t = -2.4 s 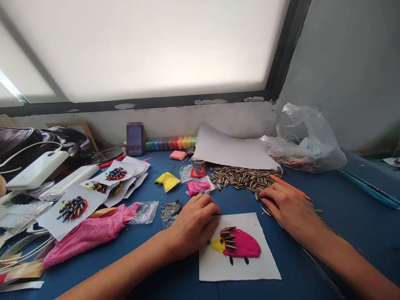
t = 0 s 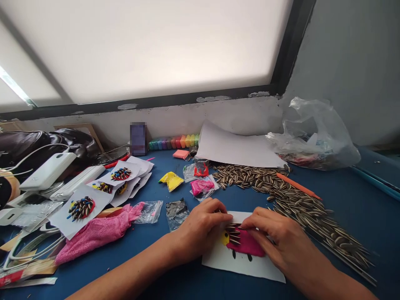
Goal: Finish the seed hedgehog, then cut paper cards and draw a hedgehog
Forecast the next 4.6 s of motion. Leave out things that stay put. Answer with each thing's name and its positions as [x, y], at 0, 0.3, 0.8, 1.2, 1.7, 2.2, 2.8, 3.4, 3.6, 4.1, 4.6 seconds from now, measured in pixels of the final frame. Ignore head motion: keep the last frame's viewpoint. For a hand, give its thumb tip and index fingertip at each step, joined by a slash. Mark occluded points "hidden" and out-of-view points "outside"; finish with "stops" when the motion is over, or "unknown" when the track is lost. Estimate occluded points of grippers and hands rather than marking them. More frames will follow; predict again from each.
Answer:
right hand: [249, 225]/[240, 235] [248, 225]/[239, 234] [247, 225]/[239, 236] [245, 225]/[239, 235] [245, 225]/[241, 237] [244, 225]/[240, 236] [254, 216]/[246, 224] [245, 222]/[239, 231] [244, 219]/[238, 228] [242, 217]/[239, 229] [269, 194]/[262, 194]

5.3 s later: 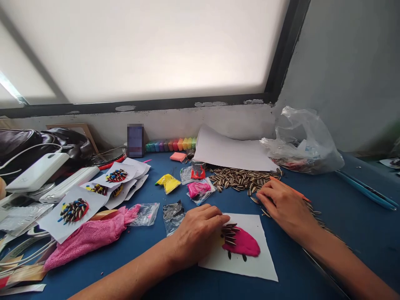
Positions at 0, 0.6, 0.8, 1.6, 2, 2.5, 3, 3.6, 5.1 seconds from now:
striped sunflower seed: hidden hidden hidden [250, 209] [244, 223] [238, 229] [234, 228] [234, 230] hidden
right hand: [258, 192]/[256, 198] [257, 192]/[256, 196] [256, 194]/[253, 196] [250, 213]/[243, 207] [248, 223]/[240, 228] [247, 229]/[241, 236] [241, 227]/[239, 238] [239, 229]/[237, 241] [262, 208]/[249, 204]

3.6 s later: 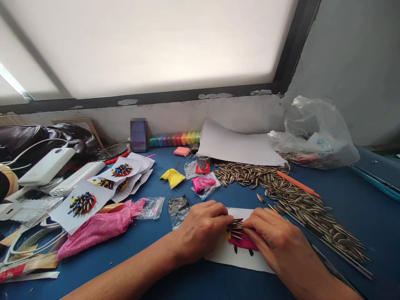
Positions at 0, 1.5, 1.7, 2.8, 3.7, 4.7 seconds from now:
right hand: [246, 225]/[243, 237] [270, 204]/[256, 200] [265, 198]/[261, 200] [261, 184]/[253, 187] [261, 191]/[259, 196] [260, 204]/[254, 209]

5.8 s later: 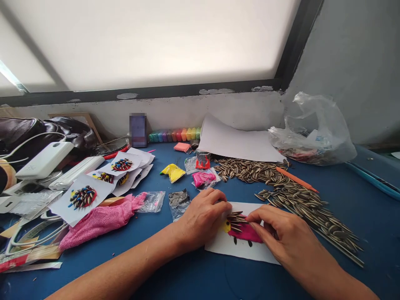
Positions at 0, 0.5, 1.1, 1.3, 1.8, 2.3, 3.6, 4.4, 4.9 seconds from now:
striped sunflower seed: hidden hidden hidden hidden hidden hidden [266, 192] [262, 205] [252, 212]
left hand: [225, 209]/[231, 212] [220, 207]/[236, 209] [224, 210]/[239, 210] [224, 210]/[238, 211] [222, 209]/[238, 209] [217, 206]/[235, 204] [219, 207]/[235, 204] [218, 207]/[235, 204] [223, 210]/[239, 207]
right hand: [253, 220]/[246, 227] [250, 219]/[245, 226] [249, 220]/[243, 229] [249, 219]/[242, 229] [254, 213]/[248, 220] [267, 192]/[259, 194] [269, 191]/[267, 189] [264, 202]/[262, 209] [259, 211]/[252, 216]

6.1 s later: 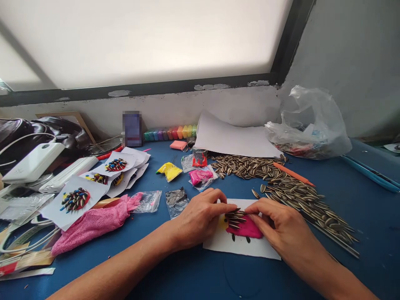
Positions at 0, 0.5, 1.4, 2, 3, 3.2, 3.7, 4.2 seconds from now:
white card with pink clay hedgehog: [241, 227] [241, 227] [241, 227] [240, 227] [240, 224] [237, 219] stops
striped sunflower seed: hidden hidden hidden hidden [260, 183] [256, 196] [251, 209] [247, 210]
left hand: [218, 210]/[239, 209] [217, 210]/[239, 209] [219, 207]/[235, 204] [224, 203]/[232, 203] [220, 197]/[224, 201] [219, 193]/[222, 199] [214, 207]/[231, 188] [228, 235]/[234, 197]
right hand: [252, 212]/[244, 218] [250, 210]/[240, 217] [278, 192]/[272, 194] [263, 187]/[266, 193] [265, 185]/[267, 192] [259, 196]/[260, 203] [256, 207]/[254, 216] [255, 208]/[250, 216]

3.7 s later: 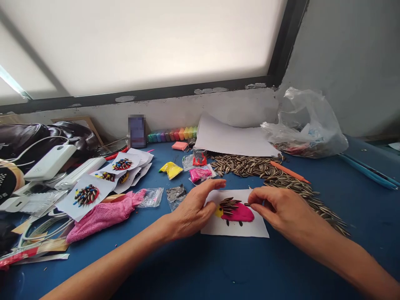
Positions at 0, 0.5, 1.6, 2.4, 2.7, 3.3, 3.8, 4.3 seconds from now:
striped sunflower seed: [247, 204] [243, 206] [237, 204] hidden hidden hidden hidden hidden
left hand: [211, 202]/[227, 185] [224, 228]/[231, 193] [225, 229]/[233, 198] [226, 229]/[233, 197] [225, 226]/[230, 194] [223, 225]/[231, 196] [225, 225]/[231, 196] [227, 229]/[233, 195]
right hand: [251, 202]/[249, 211] [250, 203]/[245, 211] [244, 203]/[240, 210] [261, 191]/[265, 197] [284, 185]/[283, 194] [268, 188]/[265, 192] [267, 184]/[263, 190] [273, 173]/[270, 178]

